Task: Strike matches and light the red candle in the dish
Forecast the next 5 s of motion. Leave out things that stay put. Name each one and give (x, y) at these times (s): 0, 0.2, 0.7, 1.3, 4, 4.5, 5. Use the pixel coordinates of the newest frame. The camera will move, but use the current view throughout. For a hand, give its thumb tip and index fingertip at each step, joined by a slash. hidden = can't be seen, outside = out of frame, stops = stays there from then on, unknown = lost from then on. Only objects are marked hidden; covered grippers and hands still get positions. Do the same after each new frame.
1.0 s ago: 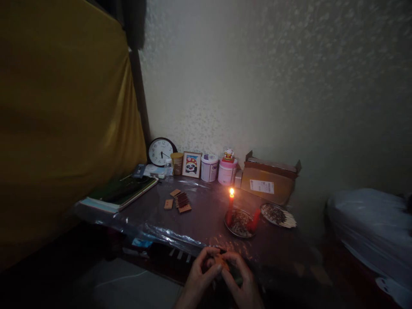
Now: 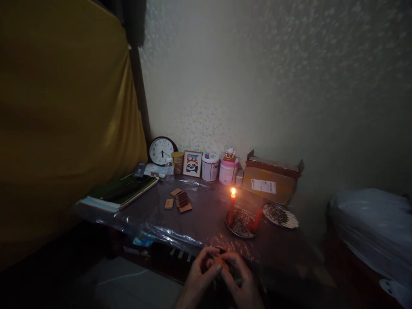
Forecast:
left hand: (221, 265)/(220, 254) (220, 266)/(219, 254) (221, 265)/(219, 255) (224, 273)/(221, 258) unknown

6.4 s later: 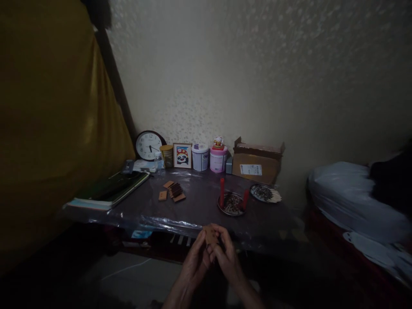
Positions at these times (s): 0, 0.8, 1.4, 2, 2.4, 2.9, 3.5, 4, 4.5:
brown cardboard matchbox: (211, 238) (213, 248) (214, 249) (215, 252) stops
left hand: (207, 232)/(212, 229) (210, 239)/(218, 237) (211, 240)/(220, 241) (212, 240)/(221, 244) stops
right hand: (214, 243)/(212, 228) (222, 233)/(220, 238) (224, 233)/(222, 236) (223, 239)/(219, 243) (223, 240)/(219, 243) (223, 240)/(218, 242) (223, 239)/(221, 244) stops

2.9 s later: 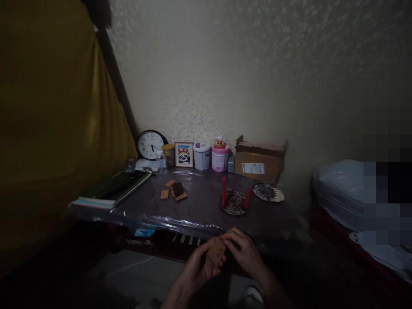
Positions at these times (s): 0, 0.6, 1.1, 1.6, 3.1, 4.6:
left hand: (213, 239)/(223, 244) (214, 239)/(222, 244) (214, 240)/(223, 245) (214, 239)/(224, 243) (214, 242)/(224, 246) (208, 239)/(215, 229)
right hand: (225, 239)/(220, 242) (225, 239)/(223, 244) (225, 240)/(224, 244) (225, 240)/(223, 244) (226, 242)/(225, 247) (231, 231)/(230, 233)

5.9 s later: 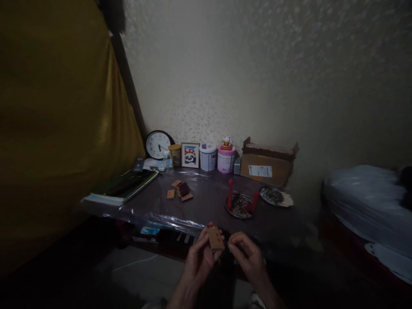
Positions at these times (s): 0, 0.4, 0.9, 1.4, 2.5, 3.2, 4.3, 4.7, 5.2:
brown cardboard matchbox: (216, 239) (215, 238) (217, 239) (217, 237) (221, 237) (222, 237) (226, 237) stops
wooden match: (229, 239) hidden hidden hidden hidden (240, 227) (242, 230) (241, 230) (239, 233)
left hand: (209, 235)/(211, 225) (209, 234)/(210, 225) (210, 234)/(214, 229) (210, 233)/(212, 226) (221, 240)/(220, 229) (220, 242)/(221, 232) (220, 244)/(224, 233) (220, 243)/(222, 236) (220, 242)/(222, 236)
right hand: (230, 244)/(233, 248) (226, 247)/(227, 249) (228, 246)/(230, 248) (227, 245)/(228, 247) (230, 242)/(231, 243) (239, 233)/(240, 222) (240, 232)/(243, 226) stops

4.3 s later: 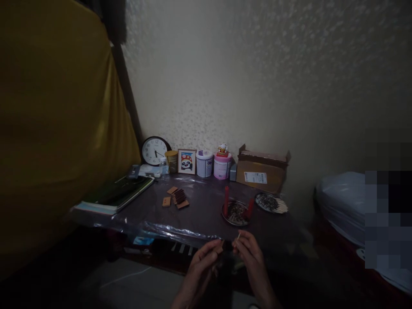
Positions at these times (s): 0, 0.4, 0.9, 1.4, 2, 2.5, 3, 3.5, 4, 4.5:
brown cardboard matchbox: (222, 246) (223, 246) (223, 246) (222, 246) (224, 247) (221, 247) (220, 248) (220, 249) (216, 253) (212, 252)
wooden match: (238, 238) (237, 238) (236, 241) (232, 243) (231, 242) (226, 246) hidden hidden hidden hidden
left hand: (216, 253)/(221, 242) (216, 252)/(218, 244) (216, 252)/(218, 245) (216, 251)/(218, 244) (217, 250)/(218, 246) (218, 251)/(219, 245) (216, 253)/(217, 245) (215, 254)/(219, 246) (210, 257)/(213, 254) (205, 258)/(208, 251)
right hand: (237, 240)/(239, 234) (237, 240)/(239, 235) (237, 240)/(238, 236) (237, 240)/(237, 238) (237, 242)/(236, 244) (231, 248)/(229, 247) (230, 250)/(226, 249) (229, 252)/(225, 251) (224, 254)/(222, 254) (222, 256)/(217, 254)

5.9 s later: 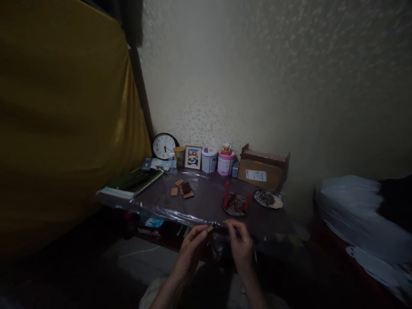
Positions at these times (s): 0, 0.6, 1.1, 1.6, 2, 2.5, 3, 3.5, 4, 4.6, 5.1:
wooden match: (223, 223) (219, 227) (218, 228) (219, 228) (219, 229) (226, 231) (231, 223) (227, 230) (231, 223) (221, 228) (220, 228)
right hand: (231, 226)/(229, 225) (225, 234)/(222, 233) (224, 235)/(220, 233) (225, 235)/(221, 233) (225, 235)/(221, 233) (229, 237)/(225, 233) (235, 227)/(232, 226) (230, 235)/(227, 233) (237, 226)/(235, 226) (228, 235)/(223, 232) (229, 236)/(224, 232)

